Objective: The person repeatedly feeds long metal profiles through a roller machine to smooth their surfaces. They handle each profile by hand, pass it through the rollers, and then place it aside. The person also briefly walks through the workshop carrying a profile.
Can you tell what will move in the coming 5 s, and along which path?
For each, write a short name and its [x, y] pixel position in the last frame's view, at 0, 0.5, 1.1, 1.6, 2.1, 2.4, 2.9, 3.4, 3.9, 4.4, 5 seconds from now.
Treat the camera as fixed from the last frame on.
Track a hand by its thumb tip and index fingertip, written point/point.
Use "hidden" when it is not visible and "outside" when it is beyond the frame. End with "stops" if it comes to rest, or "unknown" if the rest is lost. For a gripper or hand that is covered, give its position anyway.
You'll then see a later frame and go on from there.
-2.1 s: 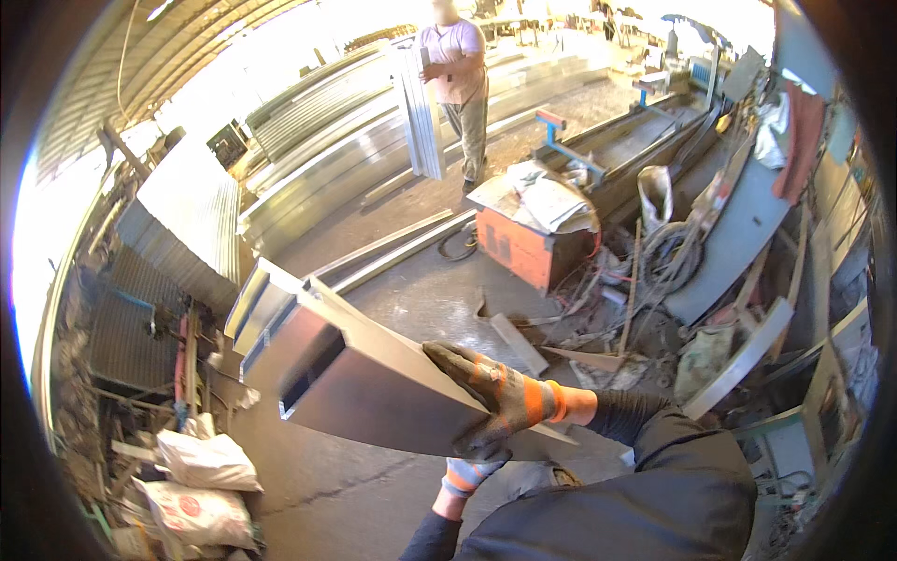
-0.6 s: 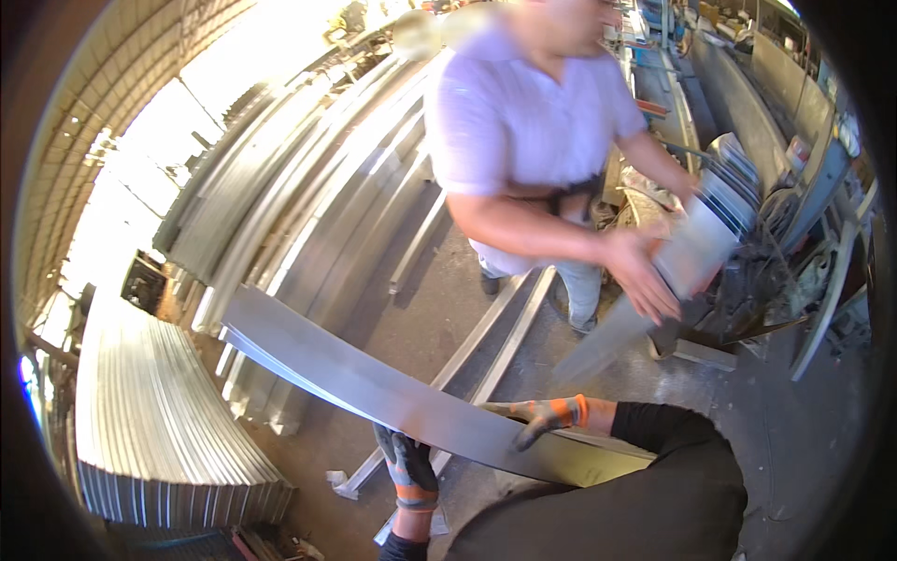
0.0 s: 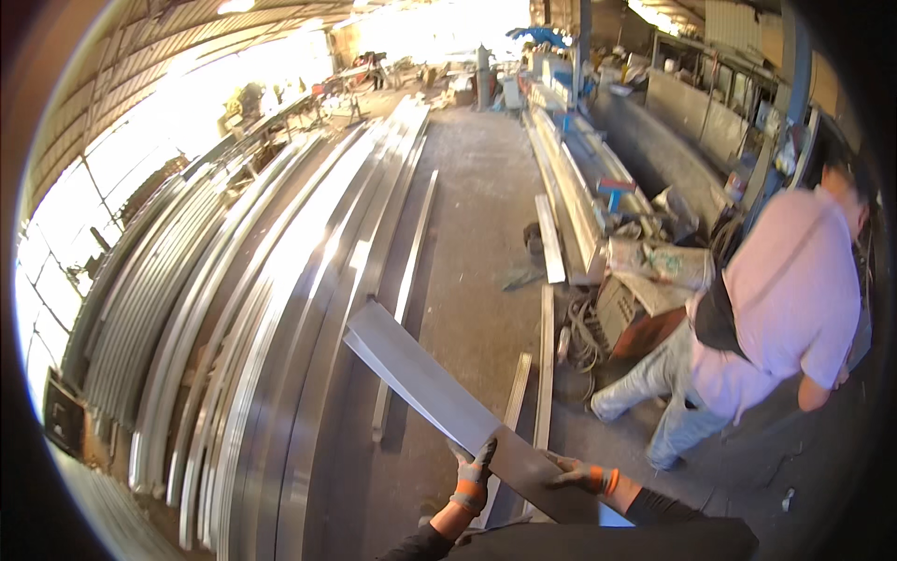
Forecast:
bundle of rectangular metal profiles: [476, 428] [459, 260] [438, 150] [458, 104] [454, 87] [460, 74] [450, 69] [445, 61] [435, 61] [421, 57] [402, 54]
left hand: [488, 441]/[464, 429] [467, 260]/[449, 272] [446, 144]/[440, 153] [462, 99]/[458, 104] [457, 83]/[454, 87] [461, 71]/[460, 74] [453, 66]/[450, 70] [448, 59]/[446, 62] [433, 57]/[432, 60] [418, 56]/[418, 58] [406, 54]/[405, 55]
right hand: [541, 480]/[525, 448] [497, 308]/[496, 308] [466, 160]/[469, 163] [472, 117]/[476, 115] [469, 88]/[469, 92] [470, 78]/[471, 81] [463, 68]/[462, 72] [455, 61]/[455, 63] [442, 62]/[442, 65] [426, 57]/[427, 60] [410, 53]/[408, 54]

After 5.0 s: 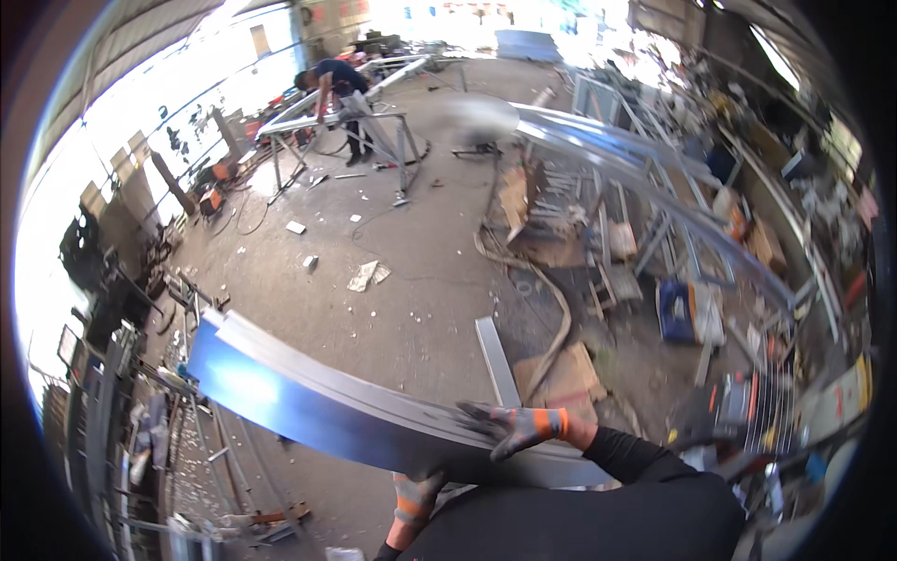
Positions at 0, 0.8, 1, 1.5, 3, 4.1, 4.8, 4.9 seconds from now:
bundle of rectangular metal profiles: [392, 428] [450, 75] [449, 51] [415, 30] [376, 107] hidden hidden hidden
left hand: [446, 469]/[433, 447] [394, 161]/[388, 161] [365, 180]/[356, 190] [364, 145]/[363, 148] [365, 106]/[366, 110] [394, 178]/[394, 186] [473, 281]/[468, 287] [482, 341]/[487, 348]
right hand: [490, 464]/[461, 402] [442, 107]/[446, 102] [445, 67]/[452, 63] [415, 42]/[416, 35] [388, 108]/[377, 108] [349, 177]/[345, 181] [368, 339]/[362, 355] [370, 348]/[362, 360]

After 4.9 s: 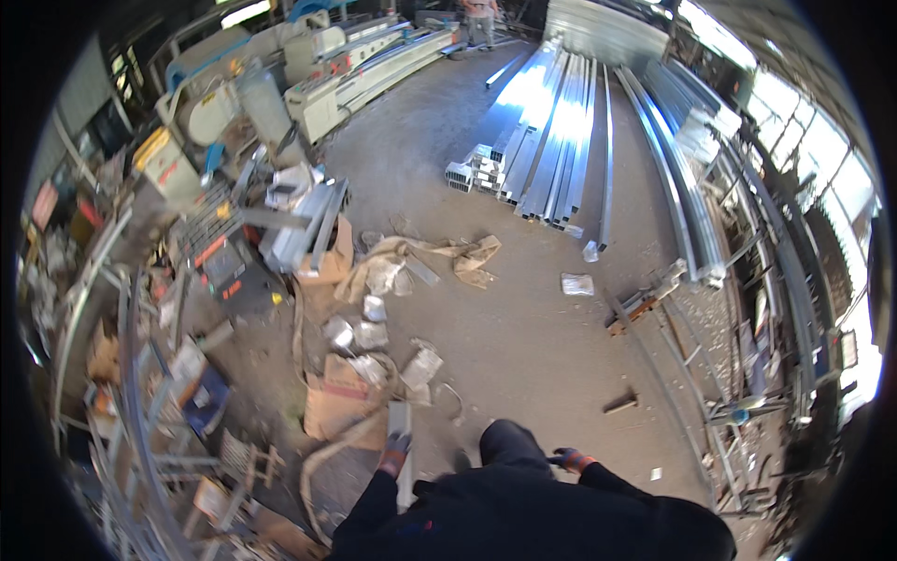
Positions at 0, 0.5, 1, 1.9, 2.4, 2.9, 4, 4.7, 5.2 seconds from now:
left hand: [413, 437]/[409, 432] [390, 254]/[388, 254] [380, 156]/[377, 160] [423, 81]/[423, 84] [465, 9]/[464, 7] outside outside outside outside
right hand: [545, 461]/[554, 451] [494, 242]/[505, 249] [467, 159]/[472, 165] [480, 70]/[484, 73] [500, 31]/[502, 31] outside outside outside outside

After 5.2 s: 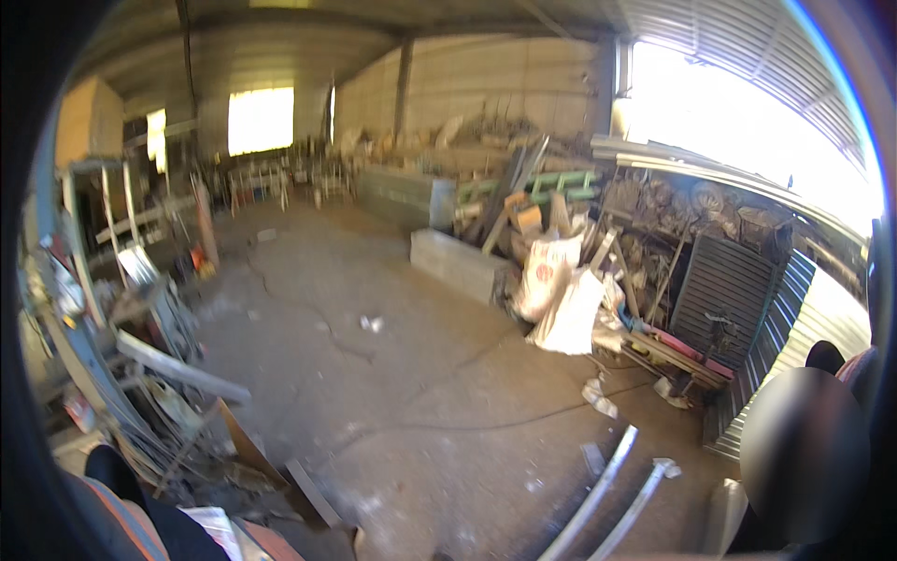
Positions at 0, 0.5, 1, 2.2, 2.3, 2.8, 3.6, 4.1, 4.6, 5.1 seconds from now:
single rectangular metal profile: [182, 372] [182, 372] [182, 372] [182, 372] [182, 372] [187, 378] [156, 303] [198, 306] [192, 314] [173, 322]
left hand: [496, 457]/[518, 399] [373, 236]/[374, 220] [310, 194]/[307, 185] [176, 268]/[170, 267] [166, 293]/[159, 296] [142, 324]/[134, 330] [177, 216]/[166, 211] [251, 261]/[251, 269] [234, 265]/[241, 268] [189, 279]/[195, 273]
right hand: [651, 311]/[653, 266] [446, 203]/[447, 188] [356, 175]/[354, 165] [243, 271]/[241, 269] [239, 277]/[235, 278] [217, 274]/[211, 276] [191, 256]/[187, 258] [187, 239]/[182, 242] [175, 256]/[168, 250] [133, 282]/[128, 282]

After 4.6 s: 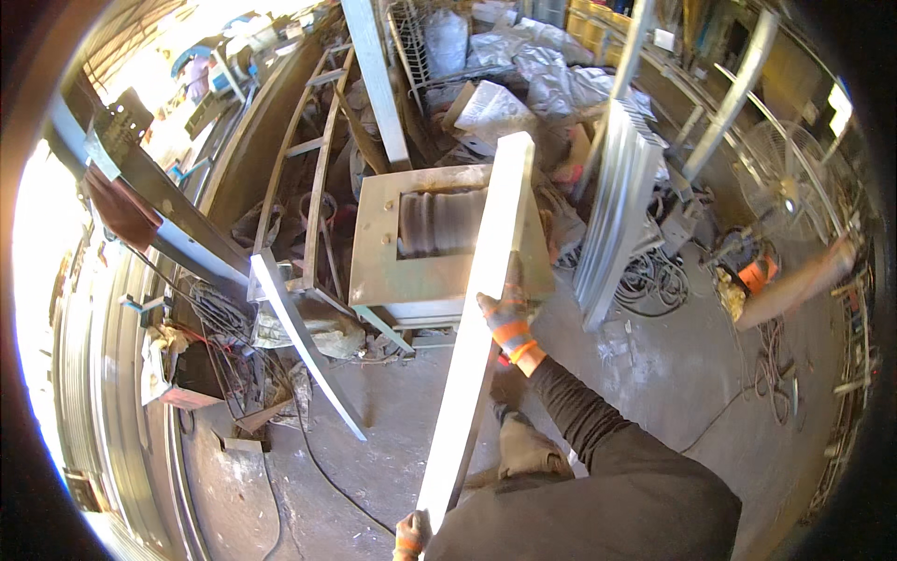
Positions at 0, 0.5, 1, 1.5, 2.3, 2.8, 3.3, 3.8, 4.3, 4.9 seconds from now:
single rectangular metal profile: [476, 337] [479, 282] [484, 327] [472, 396] [467, 255] [466, 323] [442, 412] [436, 426] [467, 371] [474, 248]
left hand: [419, 511]/[421, 521] [454, 354]/[485, 370] [459, 458]/[475, 462] [448, 550]/[451, 547] [478, 343]/[453, 341] [488, 479]/[462, 481] outside outside [470, 527]/[453, 518] [464, 318]/[462, 324]
right hand: [479, 298]/[506, 259] [445, 164]/[450, 147] [457, 239]/[454, 216] [452, 353]/[450, 327] [444, 176]/[450, 157] [448, 287]/[453, 258] [429, 451]/[458, 425] [433, 477]/[442, 459] [445, 376]/[470, 339] [442, 192]/[449, 176]

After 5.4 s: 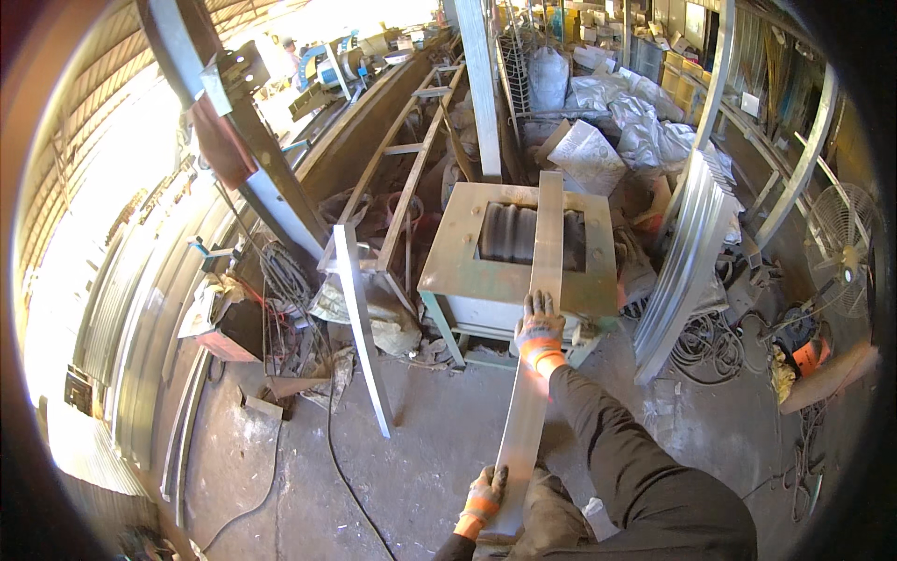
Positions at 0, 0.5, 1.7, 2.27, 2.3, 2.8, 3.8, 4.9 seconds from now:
single rectangular metal profile: [537, 351] [505, 435] [533, 306] [490, 443] [488, 446] [462, 489] [466, 500] [538, 270]
left hand: [504, 468]/[500, 469] [452, 554]/[466, 552] [518, 405]/[503, 416] outside outside outside outside [514, 354]/[506, 364]
right hand: [521, 321]/[531, 296] [499, 411]/[526, 375] [522, 258]/[532, 239] [469, 434]/[501, 403] [462, 446]/[501, 413] [476, 496]/[477, 475] [475, 484]/[499, 463] [525, 214]/[535, 199]

